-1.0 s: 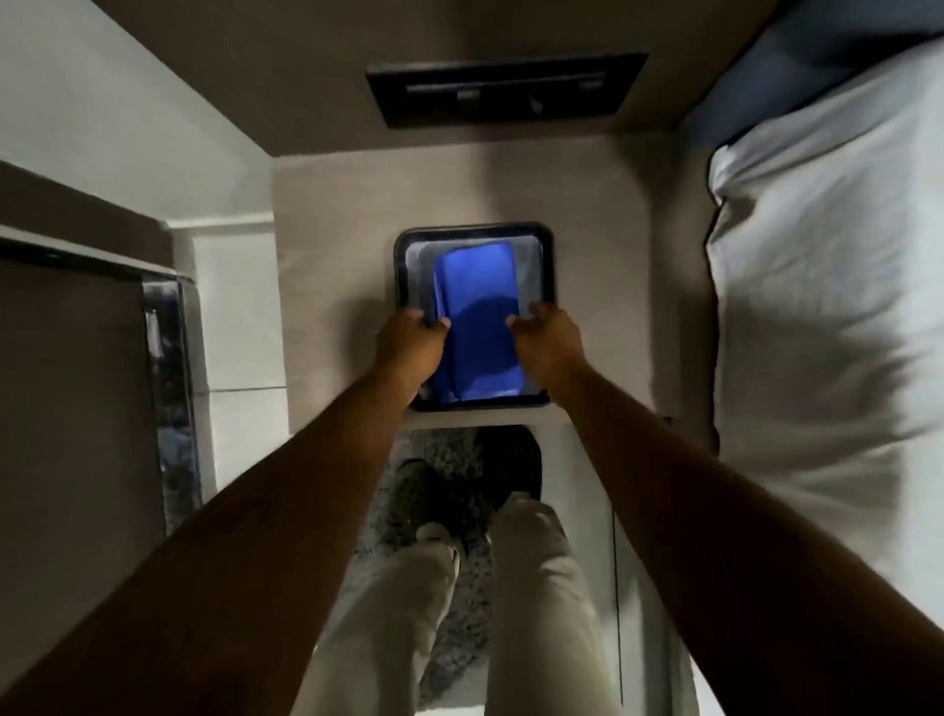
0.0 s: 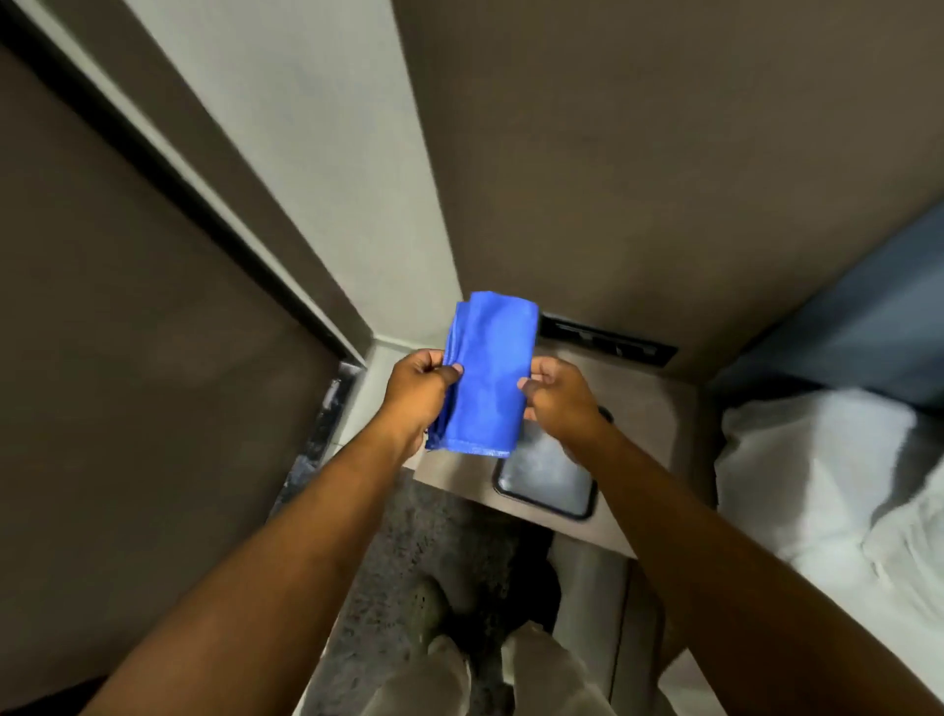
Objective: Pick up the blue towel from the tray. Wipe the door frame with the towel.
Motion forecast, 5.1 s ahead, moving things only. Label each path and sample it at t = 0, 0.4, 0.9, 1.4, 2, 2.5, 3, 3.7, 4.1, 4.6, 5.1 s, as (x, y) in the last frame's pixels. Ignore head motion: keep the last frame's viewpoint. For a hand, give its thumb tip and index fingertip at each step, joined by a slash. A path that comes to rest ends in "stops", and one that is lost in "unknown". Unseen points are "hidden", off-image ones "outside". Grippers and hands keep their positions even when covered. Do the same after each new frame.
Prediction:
folded blue towel: (485, 373) (77, 350) hidden hidden hidden hidden hidden hidden hidden hidden hidden
left hand: (457, 368)/(462, 368) (8, 367)/(15, 359) unknown
right hand: (526, 390)/(512, 392) (166, 336)/(108, 318) unknown

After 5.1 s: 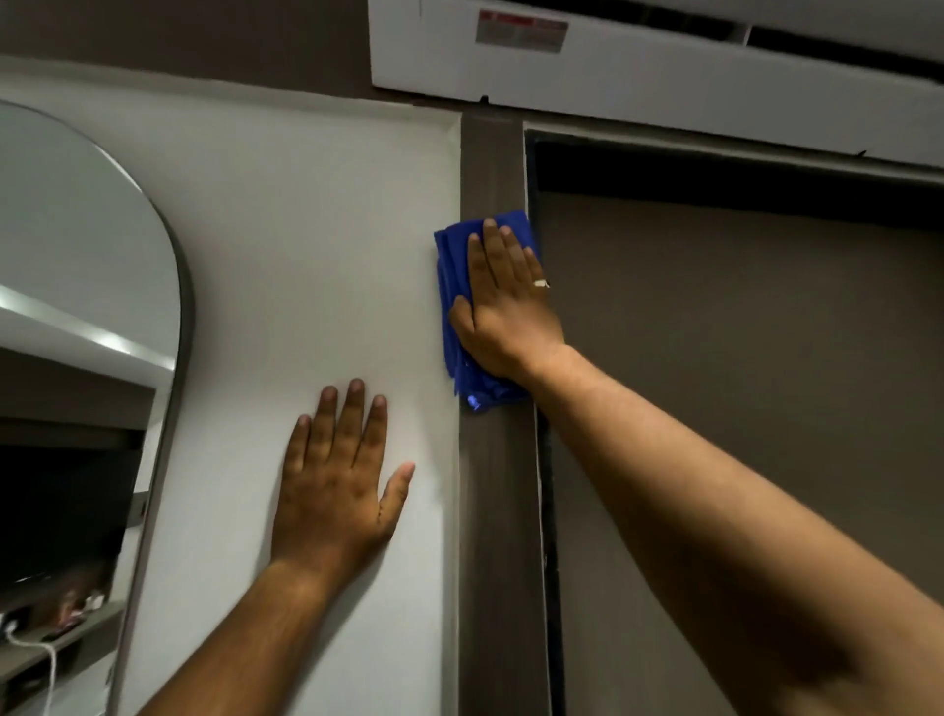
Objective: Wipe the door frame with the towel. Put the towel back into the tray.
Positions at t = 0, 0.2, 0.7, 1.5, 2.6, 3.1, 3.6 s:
folded blue towel: (490, 309) (507, 330) (494, 499) (504, 695) outside hidden hidden
left hand: (405, 472)/(375, 398) (414, 454)/(381, 383) (400, 548)/(356, 470) (379, 629)/(345, 545) outside unknown
right hand: (464, 300)/(483, 237) (477, 331)/(498, 263) (461, 498)/(484, 418) (484, 646)/(481, 576) outside unknown

